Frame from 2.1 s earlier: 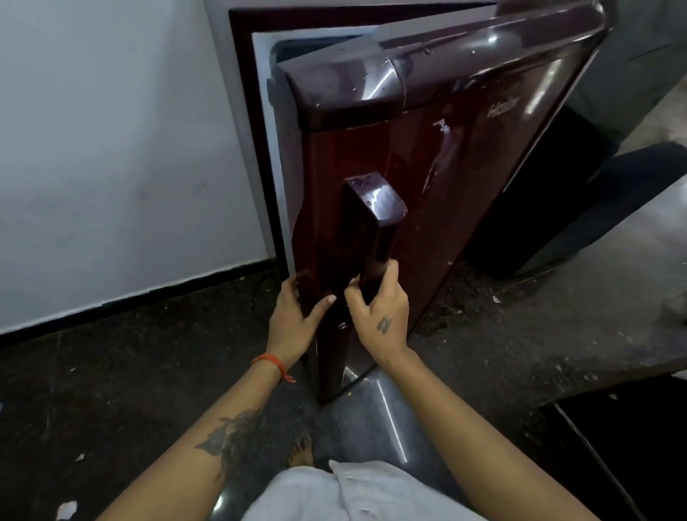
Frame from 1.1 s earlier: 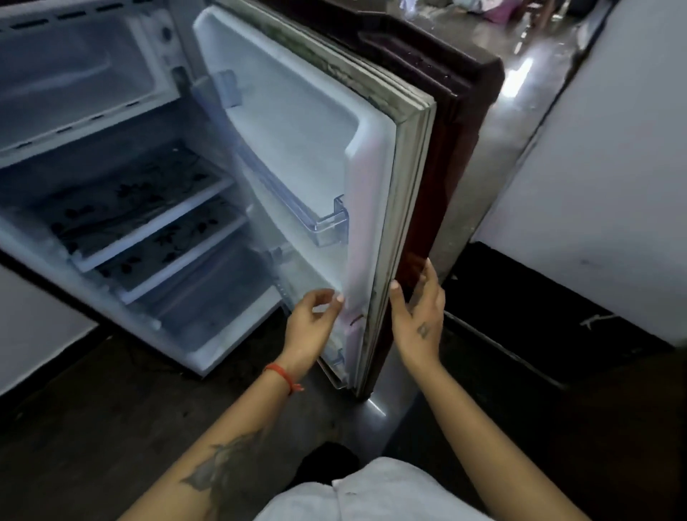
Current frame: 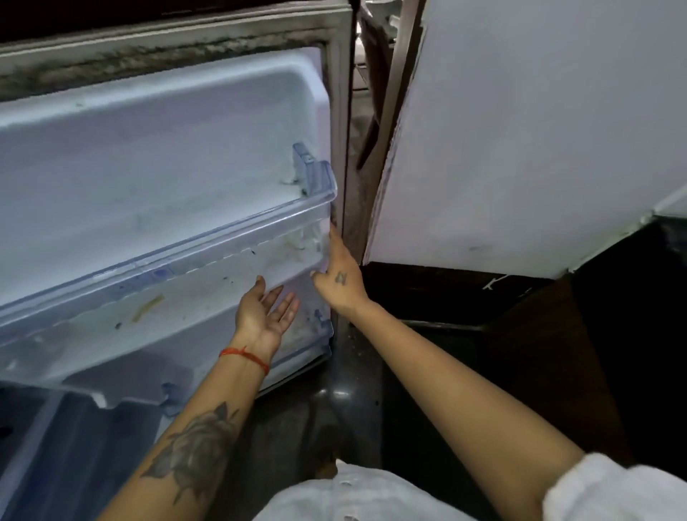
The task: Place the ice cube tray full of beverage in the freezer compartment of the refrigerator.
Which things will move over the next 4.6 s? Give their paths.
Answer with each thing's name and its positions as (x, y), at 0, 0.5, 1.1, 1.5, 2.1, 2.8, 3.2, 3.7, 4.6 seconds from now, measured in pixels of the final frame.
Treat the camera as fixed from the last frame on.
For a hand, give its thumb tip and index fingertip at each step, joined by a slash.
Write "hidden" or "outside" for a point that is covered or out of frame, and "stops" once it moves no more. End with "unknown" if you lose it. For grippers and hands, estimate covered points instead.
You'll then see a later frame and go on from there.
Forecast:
maroon refrigerator door: (172, 247) outside stops
left hand: (269, 274)/(281, 281) (330, 286)/(333, 287) outside/(671, 386) outside outside outside outside (619, 472)/(631, 457) outside
right hand: (312, 268)/(323, 223) (348, 301)/(355, 267) outside outside outside outside outside outside (324, 463)/(323, 425)

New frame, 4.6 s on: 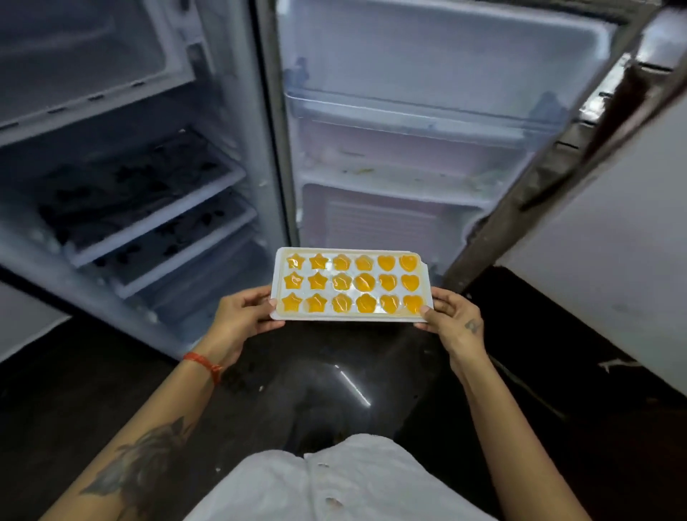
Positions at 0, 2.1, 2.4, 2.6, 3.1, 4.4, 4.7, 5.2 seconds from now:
maroon refrigerator door: (419, 150) (419, 150) (419, 150) (419, 150) (419, 150) (471, 142) (491, 183) (344, 317)
white ice cube tray with orange beverage: (351, 285) (20, 69) (21, 72) (29, 74) stops
left hand: (276, 302)/(279, 286) outside outside outside (217, 238)/(203, 227) (445, 174)/(442, 131) (406, 215)/(383, 177) (346, 405)/(297, 354)
right hand: (419, 306)/(427, 290) (108, 64)/(97, 48) (100, 58)/(96, 53) (103, 55)/(110, 57) (265, 235)/(263, 219) (606, 139)/(597, 129) (571, 207)/(551, 212) (387, 331)/(406, 296)

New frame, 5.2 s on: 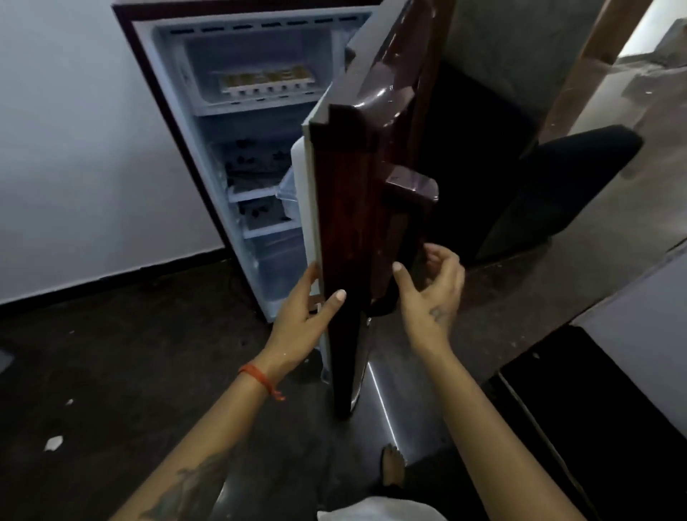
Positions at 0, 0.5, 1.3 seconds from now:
maroon refrigerator door: (354, 204) (294, 159) (251, 111)
left hand: (343, 291)/(328, 252) (233, 243)/(205, 215) (179, 181)/(171, 168)
right hand: (395, 264)/(420, 247) (239, 228)/(261, 207) (173, 164)/(193, 149)

